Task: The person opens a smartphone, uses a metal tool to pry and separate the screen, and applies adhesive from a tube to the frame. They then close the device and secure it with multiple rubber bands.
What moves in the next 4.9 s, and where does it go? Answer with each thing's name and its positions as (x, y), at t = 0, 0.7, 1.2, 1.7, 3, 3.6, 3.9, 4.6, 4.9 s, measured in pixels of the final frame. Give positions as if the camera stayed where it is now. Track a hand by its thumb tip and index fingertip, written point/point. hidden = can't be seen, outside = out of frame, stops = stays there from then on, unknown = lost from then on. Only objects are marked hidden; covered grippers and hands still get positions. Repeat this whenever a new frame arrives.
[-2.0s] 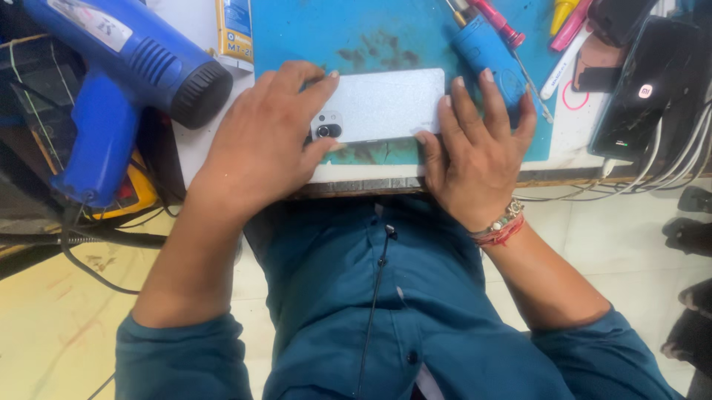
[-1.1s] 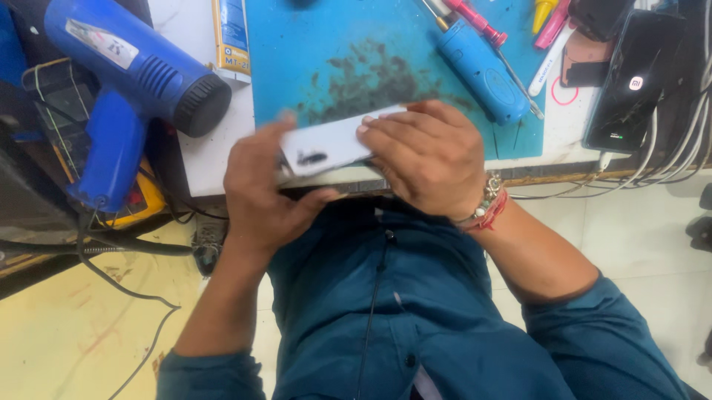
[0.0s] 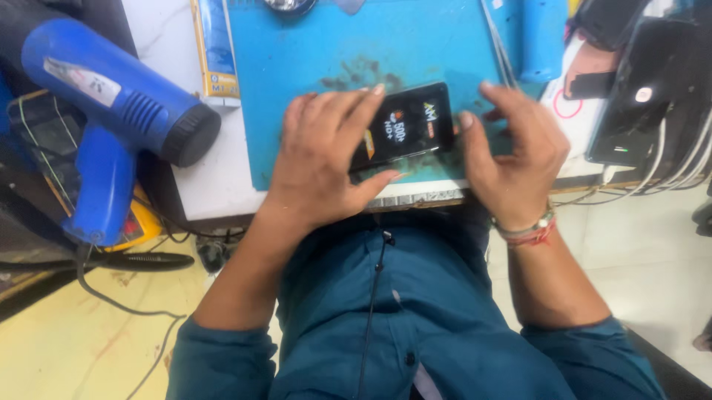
left hand: (396, 176)/(377, 84) (388, 169)/(374, 80) (392, 173)/(360, 93) (394, 165)/(355, 86) (390, 169)/(345, 87) (380, 154)/(352, 96) (352, 138)/(360, 116) (331, 131)/(341, 90) (352, 120)/(345, 108)
right hand: (470, 110)/(487, 86) (455, 133)/(467, 108) (461, 120)/(472, 102) (441, 159)/(448, 157) (409, 171)/(409, 159) (406, 166)/(410, 152) stops

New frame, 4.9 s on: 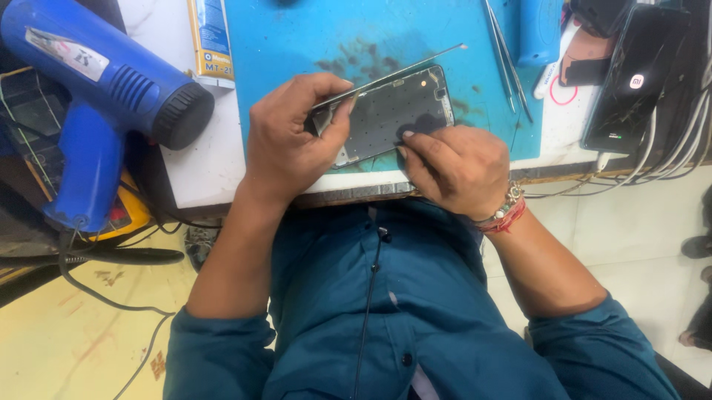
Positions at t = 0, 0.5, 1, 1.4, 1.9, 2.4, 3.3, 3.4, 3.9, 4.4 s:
white smartphone with loose screen: (386, 117) (386, 117) (384, 119) (388, 120) (389, 119) (387, 115) (383, 102) (385, 105) stops
clear protective film: hidden hidden (418, 68) (629, 25) hidden hidden hidden hidden hidden hidden
left hand: (348, 103)/(342, 90) (359, 105)/(341, 97) (350, 93)/(347, 76) (345, 95)/(341, 75) (342, 95)/(308, 47) (370, 138)/(346, 115) (428, 150)/(421, 133) (427, 149)/(420, 132) (426, 152)/(419, 135) (432, 151)/(421, 104)
right hand: (405, 149)/(408, 136) (362, 127)/(389, 109) (447, 63)/(449, 67) (611, 62)/(634, 31) (477, 154)/(484, 109) (448, 127)/(462, 106) (557, 52)/(584, 20) (601, 28)/outside (637, 4)/outside (520, 52)/(532, 49)

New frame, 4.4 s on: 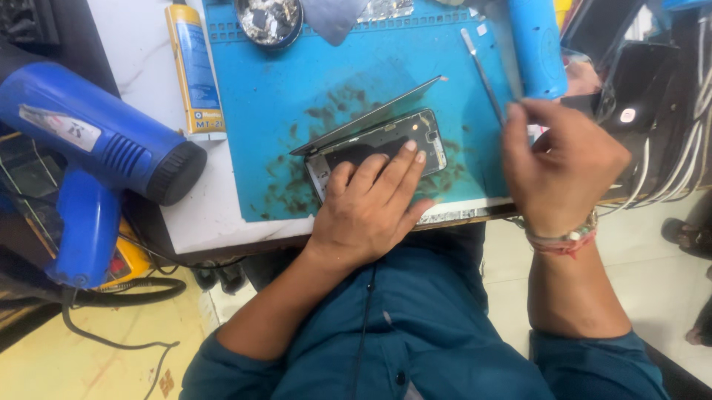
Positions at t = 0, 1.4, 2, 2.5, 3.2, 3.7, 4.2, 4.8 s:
white smartphone with loose screen: (376, 156) (374, 158) (372, 156) (370, 145) (369, 142) (369, 138) (371, 134) (370, 148)
metal tweezers: hidden (507, 157) (516, 167) (527, 171) (495, 156) (493, 153) (492, 149) (500, 165)
left hand: (428, 198)/(415, 156) (427, 196)/(412, 154) (427, 197)/(413, 157) (419, 204)/(397, 191) (418, 179)/(407, 150) (417, 174)/(409, 146) (416, 172)/(408, 144) (418, 186)/(410, 158)
right hand: (512, 104)/(525, 102) (455, 133)/(460, 129) (457, 148)/(467, 140) (470, 155)/(476, 146) (452, 132)/(457, 119) (451, 129)/(455, 115) (450, 126)/(454, 113) (452, 143)/(460, 134)

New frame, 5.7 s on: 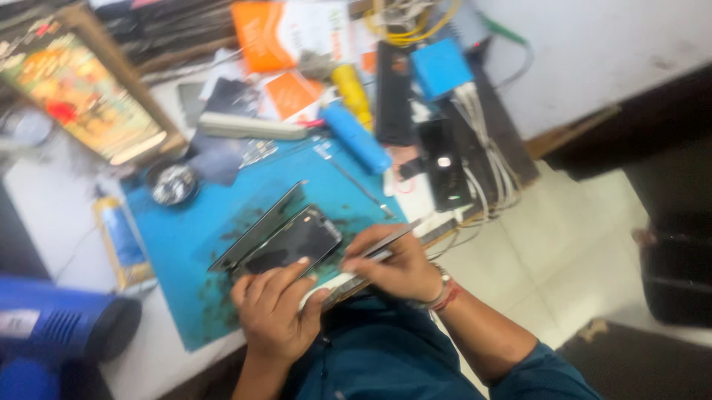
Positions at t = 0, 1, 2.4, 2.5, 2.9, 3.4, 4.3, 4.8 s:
metal tweezers: (384, 242) (367, 240) (373, 201) (374, 201) (373, 202) (373, 203) (372, 204) (377, 208)
left hand: (323, 281)/(313, 275) (322, 281)/(312, 276) (324, 251)/(313, 229) stops
right hand: (352, 265)/(352, 253) (344, 251)/(347, 246) (339, 203)/(350, 195) (339, 202)/(350, 195) (339, 203)/(350, 196) (339, 202)/(351, 196) (337, 203)/(348, 196) (349, 208)/(360, 200)

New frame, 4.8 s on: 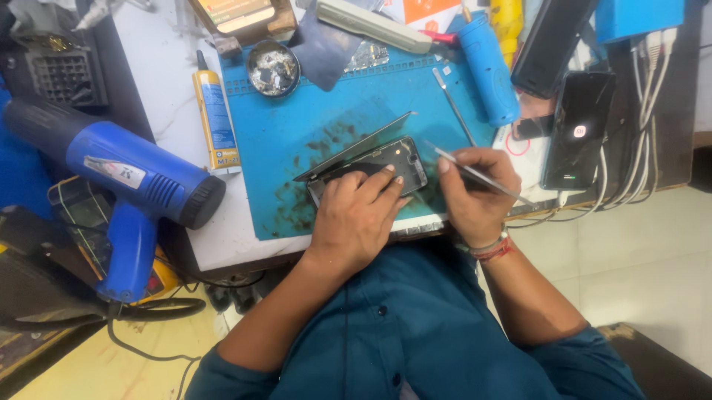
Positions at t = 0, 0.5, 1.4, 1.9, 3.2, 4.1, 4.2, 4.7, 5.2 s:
white smartphone with loose screen: (367, 176) (371, 182) (371, 182) (371, 182) (371, 182) (381, 184) stops
yellow adhesive tube: (216, 120) (216, 120) (216, 120) (208, 198) (410, 233) (365, 209) (365, 210) stops
metal tweezers: (476, 173) (443, 226) (451, 130) stops
left hand: (403, 204)/(401, 179) (395, 245)/(386, 238) (239, 159)/(198, 157) (211, 221)/(185, 224) (296, 255)/(272, 267) (341, 245)/(299, 249) stops
right hand: (444, 162)/(460, 157) (428, 231)/(439, 223) (433, 161)/(448, 149) (364, 280)/(358, 271) (407, 253)/(415, 228) (362, 225)/(366, 212) (361, 225)/(367, 212) (363, 227)/(369, 217) (362, 229)/(367, 218)

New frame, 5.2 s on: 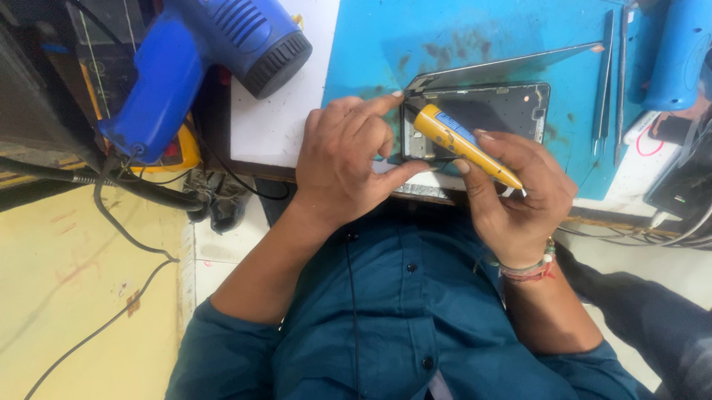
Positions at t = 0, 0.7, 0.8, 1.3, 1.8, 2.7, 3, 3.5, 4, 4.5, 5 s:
yellow adhesive tube: (465, 144) (466, 148) (465, 148) (466, 153) (466, 161) (464, 182) (468, 179) (467, 180) (468, 186) (469, 190) (480, 177)
right hand: (464, 156)/(483, 144) (464, 161)/(484, 149) (465, 159)/(485, 149) (464, 164)/(484, 152) (464, 172)/(482, 156) (466, 190)/(479, 172) (471, 186)/(486, 170) (469, 190)/(484, 172) (467, 196)/(483, 177) (471, 200)/(485, 181) (493, 193)/(493, 167)

